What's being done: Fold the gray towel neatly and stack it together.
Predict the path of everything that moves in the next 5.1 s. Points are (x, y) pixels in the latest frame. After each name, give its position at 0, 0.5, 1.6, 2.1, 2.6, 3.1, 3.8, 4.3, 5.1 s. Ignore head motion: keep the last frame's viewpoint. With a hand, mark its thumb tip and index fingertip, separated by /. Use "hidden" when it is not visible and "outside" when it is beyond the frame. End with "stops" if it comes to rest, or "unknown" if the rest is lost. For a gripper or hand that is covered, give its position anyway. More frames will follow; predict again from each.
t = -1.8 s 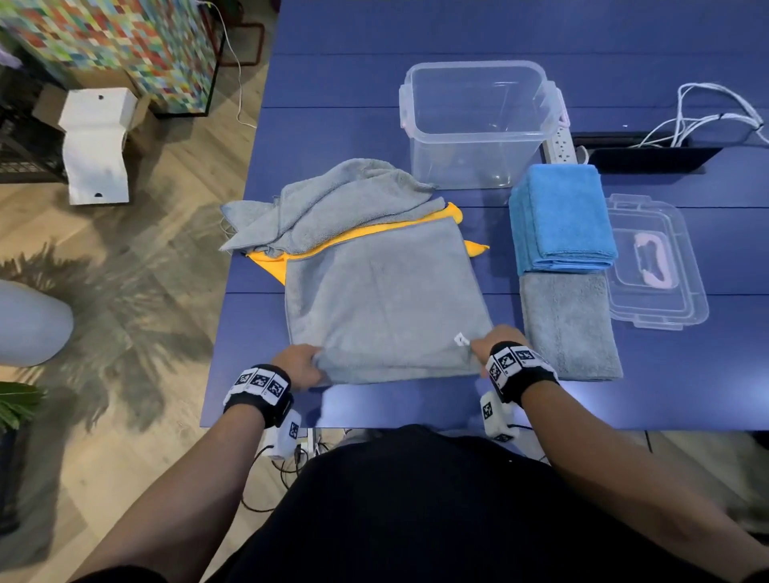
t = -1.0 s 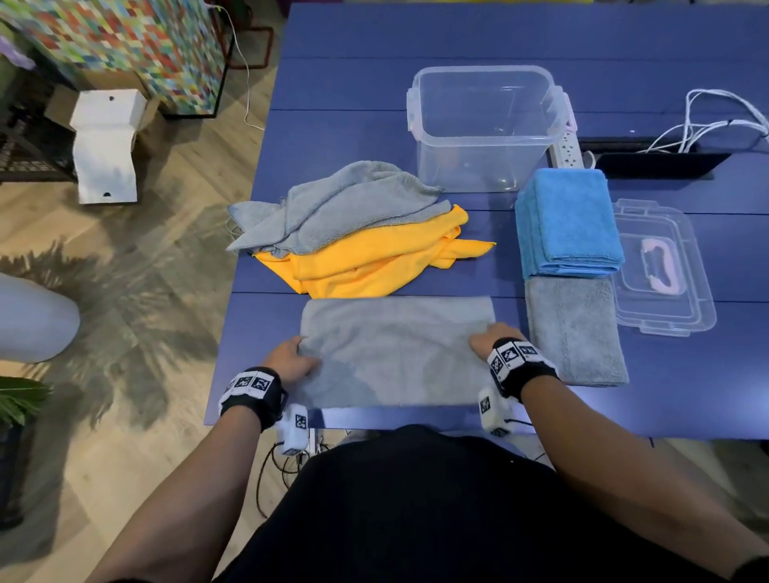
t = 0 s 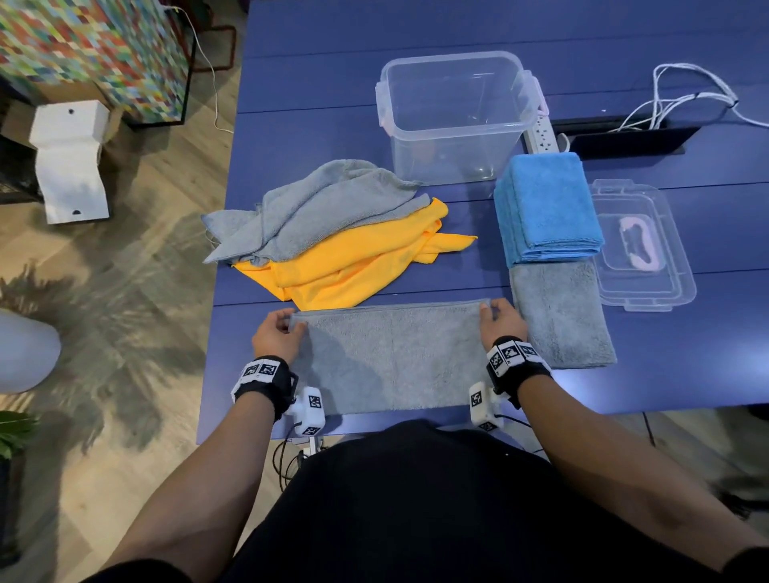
gray towel: (394, 357) (390, 354) (385, 348) (412, 345) (413, 342) (417, 342) (438, 335) (448, 342) (467, 345)
left hand: (301, 322)/(291, 315) (302, 313)/(295, 321) (308, 343)/(285, 341) (376, 349)/(363, 336) (343, 305)/(340, 292) (370, 330)/(346, 333) (407, 325)/(407, 317) (434, 302)/(439, 294) (468, 300)/(443, 300)
right hand: (487, 304)/(490, 310) (491, 308)/(497, 300) (447, 318)/(455, 308) (395, 312)/(390, 321) (383, 333)/(389, 327) (403, 327)/(401, 329) (427, 294)/(415, 311) (457, 349)/(453, 324) (488, 359)/(496, 353)

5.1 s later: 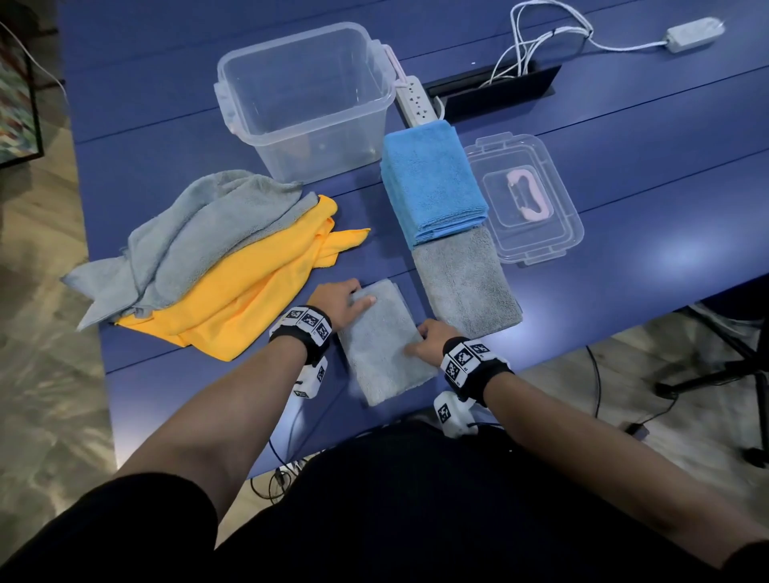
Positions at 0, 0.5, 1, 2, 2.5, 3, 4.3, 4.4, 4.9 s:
gray towel: (383, 341) (377, 341) (373, 339) (373, 332) (380, 306) (466, 292) (469, 283) stops
left hand: (374, 297)/(352, 301) (364, 295)/(346, 293) (384, 375)/(366, 320) (361, 320)/(338, 330) (374, 306)/(366, 286) (449, 289)/(427, 275) (489, 316)/(438, 250) (487, 313)/(439, 250) (300, 273)/(293, 274)
right hand: (406, 350)/(414, 341) (414, 355)/(422, 350) (406, 340)/(390, 313) (401, 325)/(402, 297) (399, 283)/(397, 293) (490, 259)/(494, 257) (471, 271)/(469, 242) (471, 269)/(470, 245) (381, 301)/(395, 295)

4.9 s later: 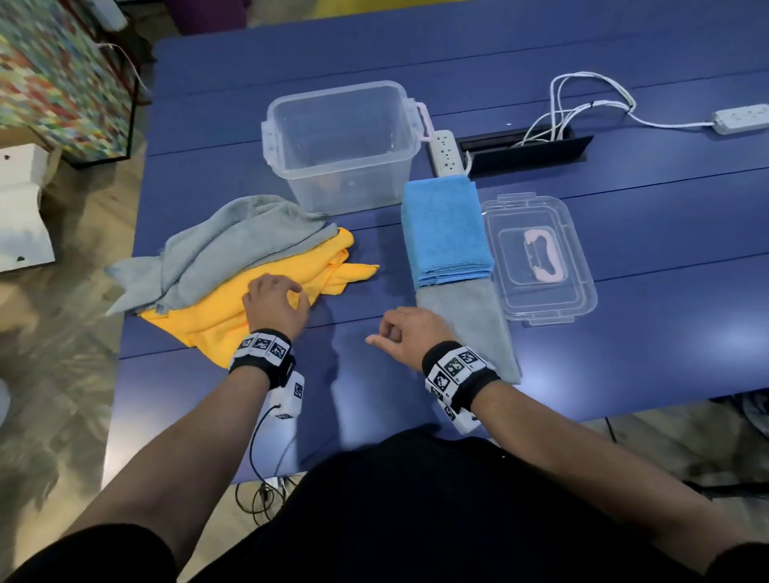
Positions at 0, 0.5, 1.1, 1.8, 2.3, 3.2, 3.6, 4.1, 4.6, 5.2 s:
gray towel: (239, 240) (239, 240) (220, 242) (276, 315) (282, 334) (294, 326) (288, 330) (297, 362) (306, 374) (306, 377)
left hand: (304, 297)/(298, 297) (198, 279)/(165, 268) (160, 246)/(163, 256) (311, 422)/(315, 420) (279, 383)/(277, 367) (248, 398)/(248, 393) (256, 398)/(240, 384) (233, 404)/(234, 390) (211, 377)/(209, 392) (214, 377)/(200, 382)
right hand: (371, 337)/(387, 334) (316, 348)/(313, 306) (273, 329)/(282, 296) (346, 343)/(365, 332) (335, 368)/(344, 350) (377, 367)/(391, 359) (336, 431)/(336, 389) (361, 367)/(374, 377) (372, 341)/(390, 353) (380, 333)/(397, 342)

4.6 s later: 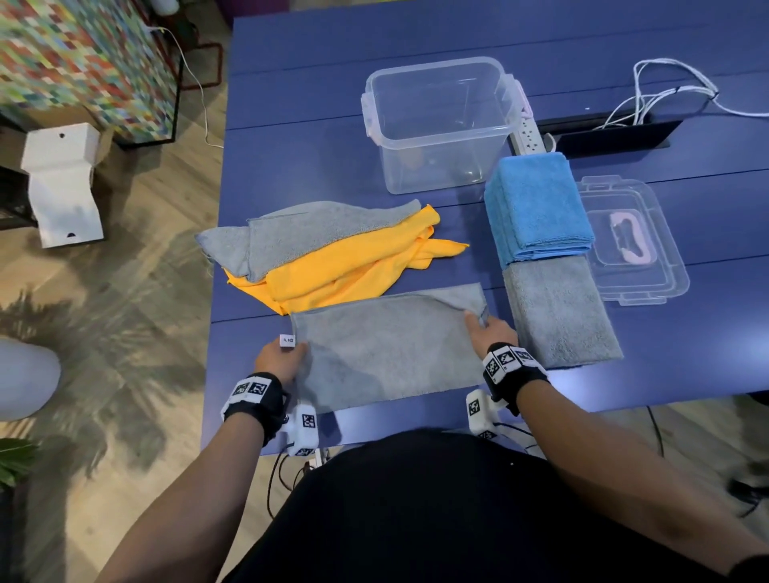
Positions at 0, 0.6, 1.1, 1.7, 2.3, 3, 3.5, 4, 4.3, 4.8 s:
gray towel: (389, 346) (389, 349) (389, 350) (387, 348) (414, 344) (416, 345) (430, 333) (448, 340) (450, 341) (448, 328)
left hand: (306, 343)/(302, 358) (308, 342)/(294, 347) (319, 347)/(299, 356) (309, 336)/(296, 343) (343, 317)/(346, 307) (360, 326)/(340, 320) (378, 308)/(380, 286) (429, 309)/(421, 306) (429, 299)/(417, 304) (425, 287)/(411, 291)
right hand: (467, 313)/(478, 327) (473, 306)/(487, 317) (449, 334)/(444, 300) (446, 329)/(448, 292) (377, 347)/(391, 333) (401, 368)/(389, 361) (395, 366)/(397, 339) (457, 351)/(456, 343) (473, 353)/(477, 349) (486, 348)/(488, 333)

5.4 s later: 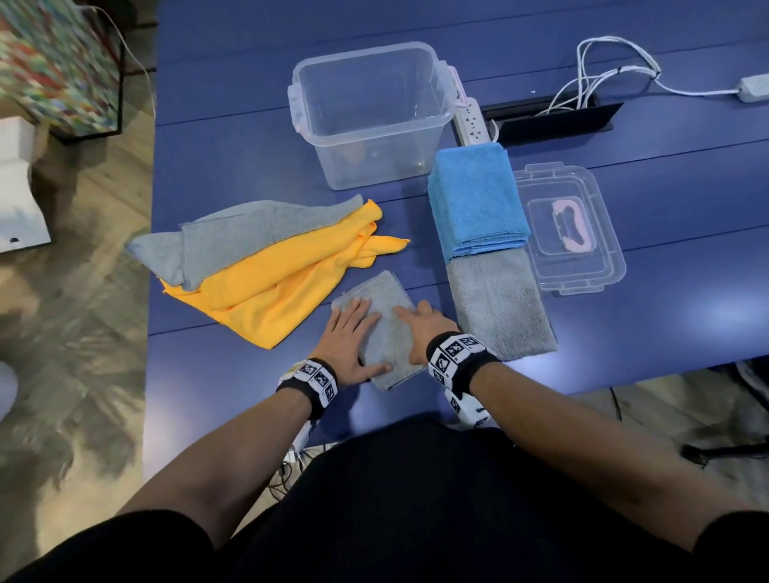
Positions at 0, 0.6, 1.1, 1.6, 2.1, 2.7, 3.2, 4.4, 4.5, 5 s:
gray towel: (383, 329) (384, 334) (439, 306) (501, 302) stops
gray towel: (233, 237) (233, 237) (233, 237) (233, 237) (233, 237) (233, 237) (233, 237) (252, 228) (247, 225) (254, 166)
left hand: (391, 366)/(377, 314) (375, 326)/(364, 322) (440, 289)/(429, 282) (497, 289)/(468, 280) (524, 324)/(498, 267) (524, 342)/(494, 269) (390, 280)/(373, 258) (227, 233)/(210, 230) (226, 214)/(212, 211) (206, 149)/(216, 143)
right hand: (415, 356)/(398, 309) (404, 326)/(398, 306) (477, 260)/(469, 274) (529, 267)/(536, 263) (523, 279)/(518, 263) (510, 294)/(513, 264) (456, 259)/(458, 244) (311, 299)/(311, 270) (308, 293)/(307, 264) (300, 221)/(334, 199)

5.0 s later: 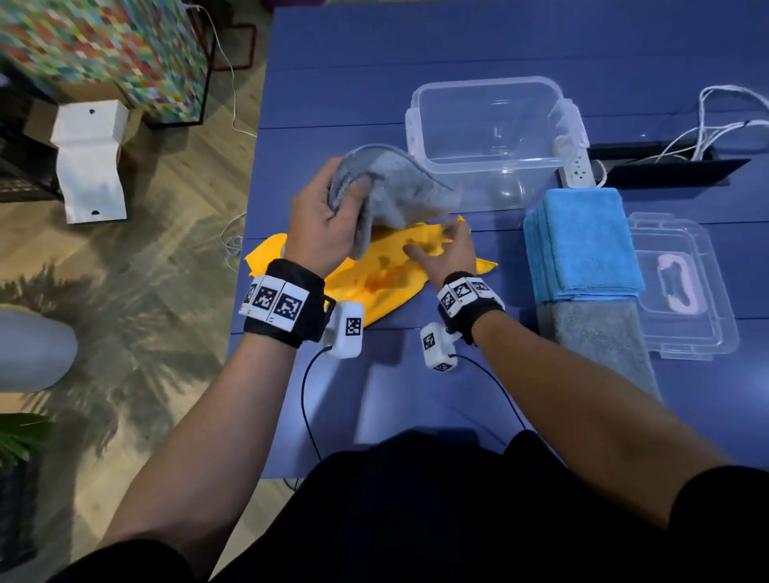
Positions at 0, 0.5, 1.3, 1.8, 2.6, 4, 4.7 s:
gray towel: (387, 192) (427, 282) (437, 361) (422, 392) (411, 385) (404, 378) (429, 379)
left hand: (363, 176)/(371, 171) (414, 193)/(420, 187) (406, 402)/(386, 409) (358, 458)/(350, 455) (322, 364)/(319, 379) (320, 349)/(308, 357) (374, 376)/(357, 367)
right hand: (406, 245)/(439, 226) (463, 285)/(453, 291) (484, 396)/(502, 400) (482, 424)/(515, 410) (498, 362)/(512, 354) (470, 357)/(482, 324) (422, 371)/(406, 367)

